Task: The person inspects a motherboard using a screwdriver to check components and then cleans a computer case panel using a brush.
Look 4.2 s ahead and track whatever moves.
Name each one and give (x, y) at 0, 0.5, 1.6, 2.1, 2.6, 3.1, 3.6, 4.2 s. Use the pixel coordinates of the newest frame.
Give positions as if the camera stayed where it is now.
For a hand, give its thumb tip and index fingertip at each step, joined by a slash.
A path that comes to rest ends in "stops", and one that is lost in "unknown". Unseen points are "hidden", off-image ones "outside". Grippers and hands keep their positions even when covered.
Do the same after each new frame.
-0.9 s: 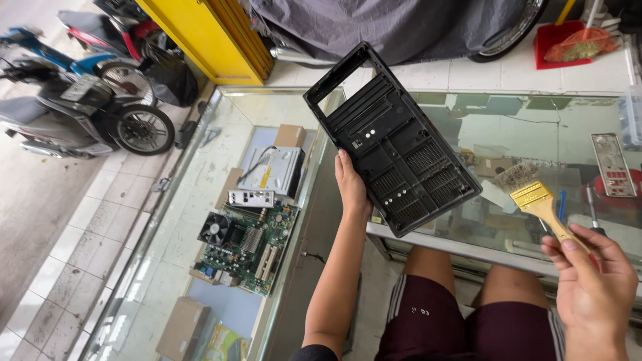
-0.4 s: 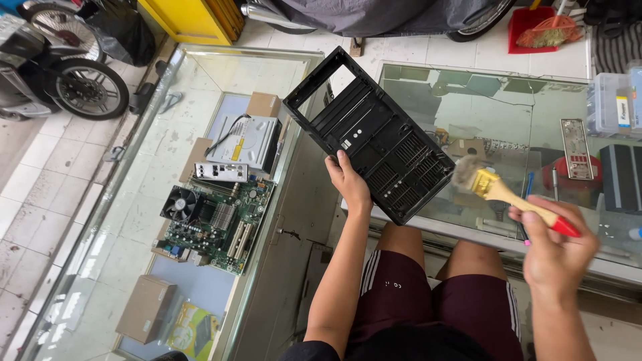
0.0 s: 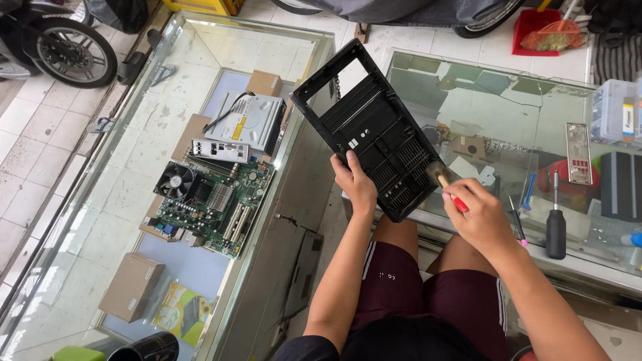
black computer case panel: (367, 130) (352, 108) (388, 134) (378, 128) (352, 97) (341, 73) (321, 74) (311, 71)
wooden brush with red tip: (446, 185) (464, 181) (446, 166) (425, 172) (443, 167) (420, 172) (411, 159) (403, 174)
left hand: (344, 154)/(354, 159) (327, 147)/(337, 147) (359, 153)/(367, 158) (353, 157)/(359, 160) (334, 147)/(335, 144) (322, 143)/(314, 129) (311, 136)/(296, 128) (302, 134)/(290, 123)
right hand: (452, 193)/(447, 191) (457, 194)/(456, 193) (440, 181)/(437, 180) (430, 185)/(427, 183) (443, 176)/(438, 175) (418, 177)/(408, 181) (417, 172)/(408, 172) (427, 167)/(416, 173)

